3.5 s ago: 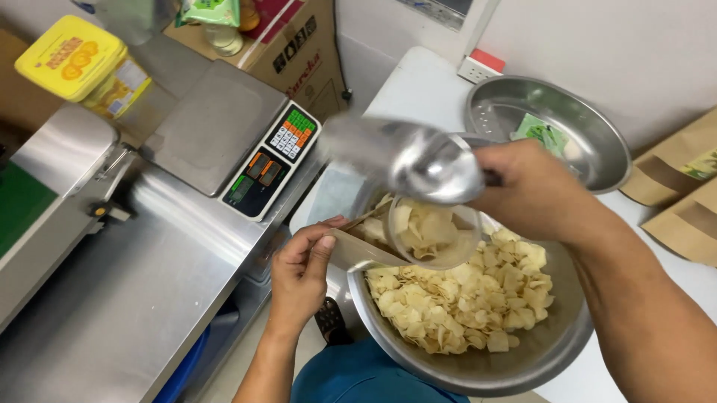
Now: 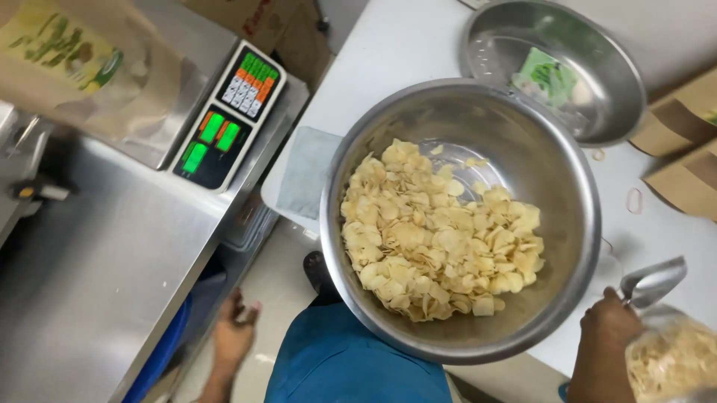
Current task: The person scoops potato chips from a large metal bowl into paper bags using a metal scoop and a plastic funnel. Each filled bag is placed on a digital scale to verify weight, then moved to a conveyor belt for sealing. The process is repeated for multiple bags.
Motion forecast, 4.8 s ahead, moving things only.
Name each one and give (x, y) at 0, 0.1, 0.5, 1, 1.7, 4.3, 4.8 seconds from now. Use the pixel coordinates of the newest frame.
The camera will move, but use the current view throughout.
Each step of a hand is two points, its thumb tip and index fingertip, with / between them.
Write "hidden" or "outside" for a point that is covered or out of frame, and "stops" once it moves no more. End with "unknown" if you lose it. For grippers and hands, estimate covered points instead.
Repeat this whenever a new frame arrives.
metal scoop: (653, 281) (635, 276) (619, 197) (436, 193) (421, 193) (515, 219) (503, 226)
brown paper chip bag: (87, 62) (87, 62) (87, 62) (87, 62) (87, 62) (73, 42) (42, 34)
left hand: (253, 304)/(238, 289) (281, 324)/(259, 313) (318, 356)/(311, 354) (324, 365)/(320, 369) (319, 339)/(304, 317) outside outside
right hand: (612, 327)/(612, 311) (603, 290)/(600, 288) (601, 241)/(618, 241) (461, 200)/(456, 203) (442, 207)/(439, 212) (544, 253)/(543, 252) unknown

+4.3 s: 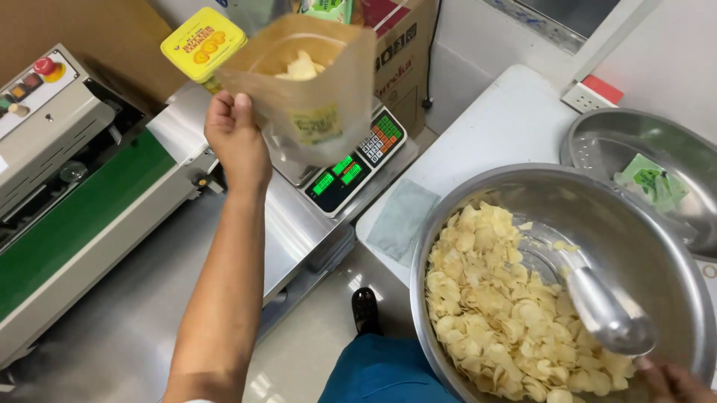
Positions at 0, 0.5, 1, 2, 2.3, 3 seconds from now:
metal scoop: (608, 313) (594, 317) (580, 320) (499, 249) (508, 253) (505, 264)
brown paper chip bag: (305, 92) (281, 84) (284, 91) stops
left hand: (242, 96)/(244, 99) (240, 85)/(225, 72) (223, 88)/(183, 69) (216, 126)/(195, 110) (192, 131)/(201, 136) (206, 135)/(204, 124)

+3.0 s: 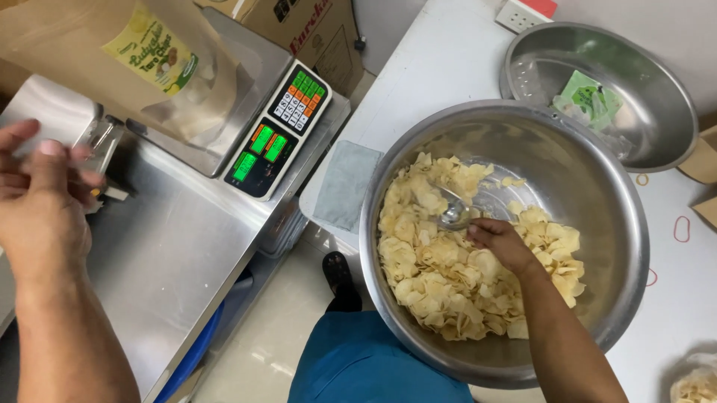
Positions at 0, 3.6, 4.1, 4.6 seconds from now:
metal scoop: (454, 213) hidden hidden (418, 270)
brown paper chip bag: (140, 63) outside outside hidden
left hand: (45, 145)/(38, 130) outside outside unknown

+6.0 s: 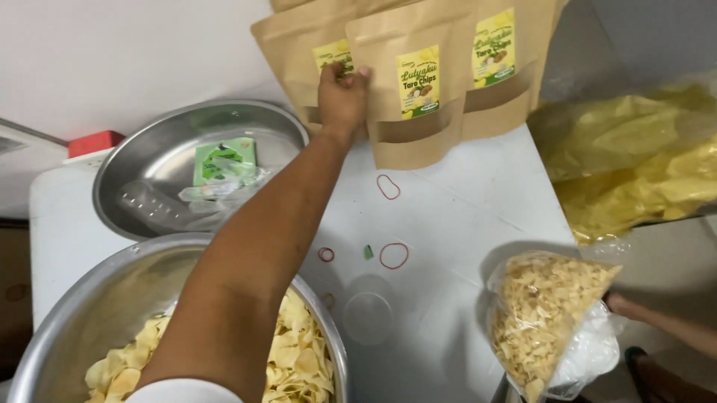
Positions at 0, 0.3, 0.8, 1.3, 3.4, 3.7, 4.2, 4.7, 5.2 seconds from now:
metal scoop: hidden (515, 393) (417, 268) hidden outside outside outside (290, 292) (309, 391)
clear plastic funnel cup: (369, 312) (369, 312) (369, 312) hidden outside outside outside outside outside
brown paper chip bag: (412, 85) (381, 125) outside outside outside outside outside outside outside
left hand: (365, 68)/(351, 66) (356, 88)/(360, 97) unknown

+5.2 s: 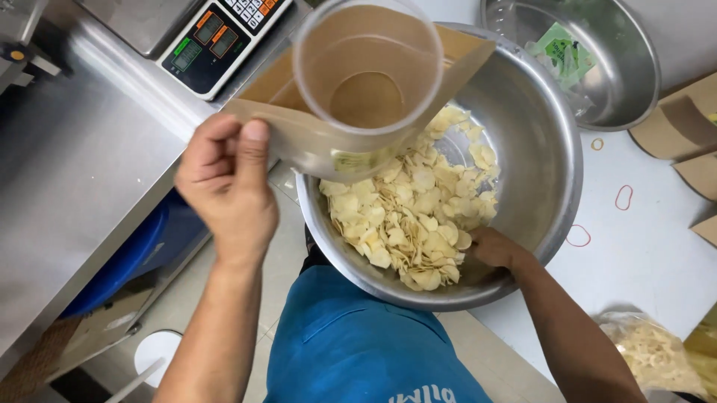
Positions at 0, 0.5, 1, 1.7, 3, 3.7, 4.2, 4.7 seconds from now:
metal scoop: (462, 242) (510, 199) (557, 113) (484, 167) (610, 149) (520, 160) (452, 215) (436, 245)
clear plastic funnel cup: (367, 67) (424, 68) (485, 116) (425, 95) (444, 111) (443, 102) (423, 92) (430, 103)
brown paper chip bag: (353, 123) (379, 97) (404, 125) (374, 122) (386, 130) (380, 134) (366, 126) (372, 131)
left hand: (256, 127)/(240, 122) (324, 102)/(324, 85) (394, 130)/(403, 117) (313, 112)/(318, 100) (349, 133)/(353, 116) (322, 122)/(325, 105) (300, 116)/(302, 104) (312, 117)/(314, 105)
right hand: (458, 249)/(455, 251) (553, 217)/(536, 206) (630, 110)/(646, 127) (513, 190)/(509, 186) (675, 177)/(659, 160) (554, 180)/(550, 170) (479, 221)/(472, 218) (452, 252)/(443, 251)

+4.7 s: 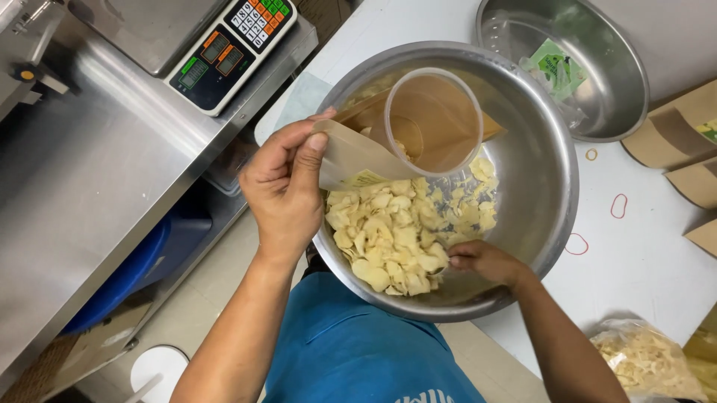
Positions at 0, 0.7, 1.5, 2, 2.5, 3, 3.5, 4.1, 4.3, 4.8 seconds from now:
metal scoop: (437, 255) (539, 139) (395, 148) (459, 196) (428, 197) (430, 126) (444, 172) (486, 129) (575, 67) (494, 165)
clear plastic funnel cup: (434, 122) (475, 146) (332, 109) (325, 134) (318, 119) (310, 128) (338, 114) (408, 119) (382, 117) (299, 129)
brown paper chip bag: (379, 149) (411, 162) (285, 147) (272, 159) (278, 140) (272, 135) (290, 129) (348, 133) (323, 133) (258, 143)
left hand: (321, 136)/(323, 124) (378, 155)/(385, 140) (226, 148)/(221, 139) (220, 155)/(217, 149) (220, 159)/(212, 153) (218, 156)/(210, 149) (235, 130)/(236, 123) (310, 125)/(323, 114) (289, 125)/(299, 110) (203, 128)/(203, 120)
right hand: (453, 261)/(444, 261) (625, 149)/(608, 134) (420, 176)/(411, 163) (502, 213)/(485, 204) (472, 202)/(452, 194) (450, 136)/(440, 134) (475, 183)/(467, 182) (564, 124)/(547, 109) (680, 94)/(679, 60) (522, 180)/(524, 188)

